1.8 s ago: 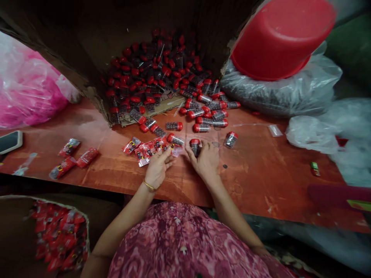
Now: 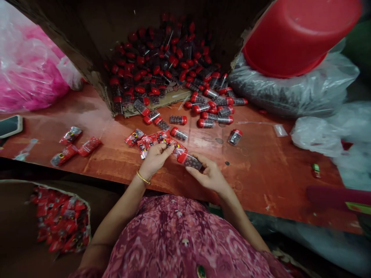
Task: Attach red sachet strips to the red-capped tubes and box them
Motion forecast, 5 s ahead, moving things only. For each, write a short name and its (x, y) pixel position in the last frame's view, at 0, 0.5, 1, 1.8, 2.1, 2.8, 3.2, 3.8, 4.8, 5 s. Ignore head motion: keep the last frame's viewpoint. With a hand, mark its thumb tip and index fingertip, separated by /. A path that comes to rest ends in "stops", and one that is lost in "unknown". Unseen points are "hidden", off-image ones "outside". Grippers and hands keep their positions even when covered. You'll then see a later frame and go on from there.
red-capped clear tube: (190, 161) (191, 155) (196, 153) (202, 139) (203, 142) (204, 145) (199, 160) (192, 157) (185, 160) (182, 159)
red printed sachet: (176, 148) (180, 140) (186, 131) (195, 116) (186, 140) (178, 144) (180, 146) (178, 146) (185, 153) (178, 150)
left hand: (176, 147)/(170, 154) (187, 155)/(185, 152) (175, 134)/(173, 133) (200, 122)/(193, 129) (195, 139)/(191, 143) (177, 139)/(173, 144) (181, 143)/(177, 148) (186, 149)/(181, 145) (191, 163)/(187, 154) (185, 155)/(183, 149)
right hand: (187, 167)/(184, 158) (186, 159)/(185, 149) (193, 158)/(194, 149) (210, 134)/(203, 131) (198, 143)/(193, 146) (204, 148)/(207, 146) (203, 164)/(203, 161) (194, 160)/(195, 157) (193, 141)/(189, 148) (195, 147)/(188, 149)

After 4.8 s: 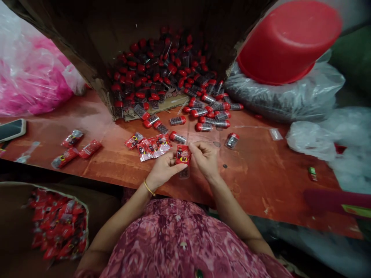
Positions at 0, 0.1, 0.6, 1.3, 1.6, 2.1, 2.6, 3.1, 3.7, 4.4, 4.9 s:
red-capped clear tube: (184, 163) (181, 161) (169, 152) (109, 142) (108, 147) stops
red-capped clear tube: (232, 141) (232, 141) (232, 141) (201, 140) (200, 141) (198, 142) (195, 143) (196, 144) (196, 144) (197, 142) (193, 162)
red printed sachet: (183, 156) (177, 152) (166, 148) (109, 140) (108, 144) stops
red printed sachet: hidden hidden hidden (163, 143) (164, 145) (165, 146) (166, 145) (165, 142) (176, 146) (170, 147) (171, 149)
left hand: (189, 165)/(186, 156) (183, 158)/(182, 152) (174, 154)/(172, 156) (114, 139)/(102, 137) (164, 143)/(162, 139) (165, 145)/(164, 145) (164, 143)/(165, 143) (168, 142)/(168, 137) (177, 151)/(171, 163) (172, 145)/(168, 150) (171, 145)/(169, 150)
right hand: (191, 144)/(188, 150) (193, 149)/(187, 151) (180, 153)/(177, 164) (192, 144)/(195, 137) (178, 142)/(182, 136) (178, 146)/(180, 139) (178, 150)/(177, 147) (172, 144)/(170, 148) (181, 151)/(179, 156) (186, 147)/(196, 141) (202, 160)/(195, 165)

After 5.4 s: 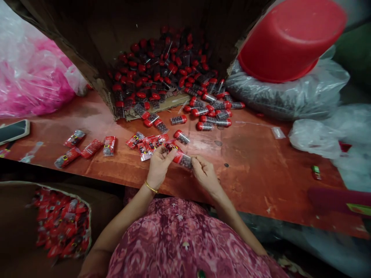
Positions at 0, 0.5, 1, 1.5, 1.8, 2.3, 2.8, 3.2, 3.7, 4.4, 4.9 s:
red-capped clear tube: (183, 159) (179, 155) (175, 155) (173, 154) (171, 153) (165, 152) (169, 159) (154, 155) (118, 151) (110, 153) (115, 151)
red printed sachet: (170, 149) (173, 145) (170, 146) (169, 146) (167, 145) (163, 145) (168, 155) (151, 150) (115, 149) (108, 151) (115, 149)
left hand: (176, 149)/(171, 148) (175, 146)/(171, 147) (175, 149)/(174, 152) (175, 149)/(178, 157) (172, 147)/(175, 157) (169, 150)/(171, 157) (173, 164)/(172, 168) (155, 152)/(159, 156) (109, 149)/(127, 148) (115, 154)/(124, 157) (100, 146)/(105, 133)
right hand: (191, 159)/(186, 163) (188, 157)/(181, 157) (182, 158)/(177, 158) (180, 159)/(176, 157) (178, 155)/(175, 155) (171, 155)/(174, 153) (170, 147)/(171, 150) (157, 161)/(159, 165) (170, 140)/(174, 137) (165, 150)/(164, 149) (164, 151)/(164, 148)

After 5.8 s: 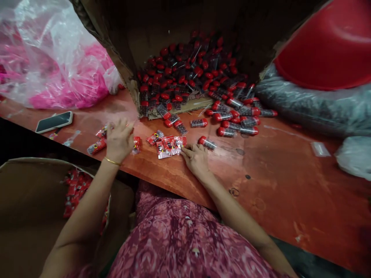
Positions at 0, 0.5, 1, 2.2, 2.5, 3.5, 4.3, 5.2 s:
red-capped clear tube: (207, 143) (207, 143) (207, 143) (211, 156) (204, 165) (186, 156) (134, 139) (125, 131)
red printed sachet: (180, 144) (182, 144) (187, 137) (185, 145) (187, 147) (181, 145) (134, 137) (126, 130)
left hand: (136, 136)/(140, 126) (185, 146)/(185, 148) (185, 141)/(182, 134) (187, 143)/(185, 149) (190, 147)/(188, 152) (192, 149)/(188, 148) (131, 135)/(138, 135) (165, 139)/(162, 133)
right hand: (180, 151)/(180, 149) (186, 150)/(183, 150) (191, 142)/(189, 147) (216, 155)/(207, 156) (208, 162)/(205, 169) (190, 157)/(185, 158) (182, 140)/(185, 139) (184, 148)/(181, 147)

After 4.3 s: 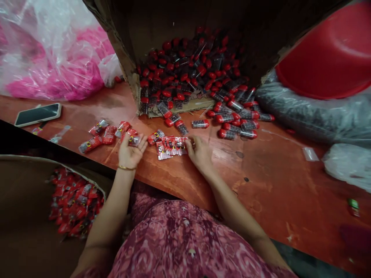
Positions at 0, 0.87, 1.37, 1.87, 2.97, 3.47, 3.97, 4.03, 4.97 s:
red-capped clear tube: (133, 139) (124, 129) stops
red-capped clear tube: (181, 127) (181, 127) (181, 127) (181, 127) (209, 157) (200, 156) (196, 152) (194, 151) (190, 154)
red printed sachet: (133, 137) (125, 128) stops
red printed sachet: (180, 146) (180, 146) (183, 148) (190, 142) (186, 145) (186, 142) (182, 142) (180, 141) (179, 144)
left hand: (129, 133)/(137, 134) (168, 140)/(164, 133) (183, 144)/(185, 146) unknown
right hand: (184, 141)/(186, 140) (185, 149)/(182, 148) (189, 147)/(189, 141) (198, 142)/(196, 153) (209, 161)/(208, 156) (201, 161)/(200, 155) (193, 156)/(192, 151) (192, 155)/(191, 152) (188, 157)/(185, 155)

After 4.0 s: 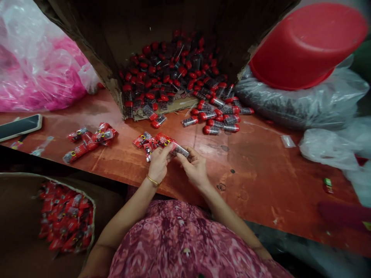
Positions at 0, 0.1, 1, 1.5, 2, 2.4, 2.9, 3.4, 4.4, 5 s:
red-capped clear tube: (179, 150) (177, 149) (171, 153) (171, 152) (171, 149) (170, 151) (110, 146) (96, 153) stops
red-capped clear tube: (190, 121) (190, 121) (190, 121) (190, 121) (190, 121) (190, 121) (190, 121) (194, 137) (200, 140) (200, 142)
red printed sachet: (165, 142) (163, 141) (161, 144) (164, 139) (167, 140) (166, 146) (108, 146) (94, 154) stops
red printed sachet: hidden hidden hidden hidden hidden hidden (165, 145) (165, 145) (180, 145) (179, 144)
left hand: (174, 143)/(173, 146) (173, 142)/(173, 147) (176, 149)/(181, 146) (177, 143)/(181, 146) (179, 146)/(183, 146) (178, 146)/(181, 152) (119, 140)/(129, 142) (155, 146)/(157, 144) (174, 144)/(174, 150) (176, 139)/(174, 143)
right hand: (177, 154)/(176, 150) (176, 154)/(175, 150) (171, 156)/(169, 155) (176, 156)/(171, 153) unknown

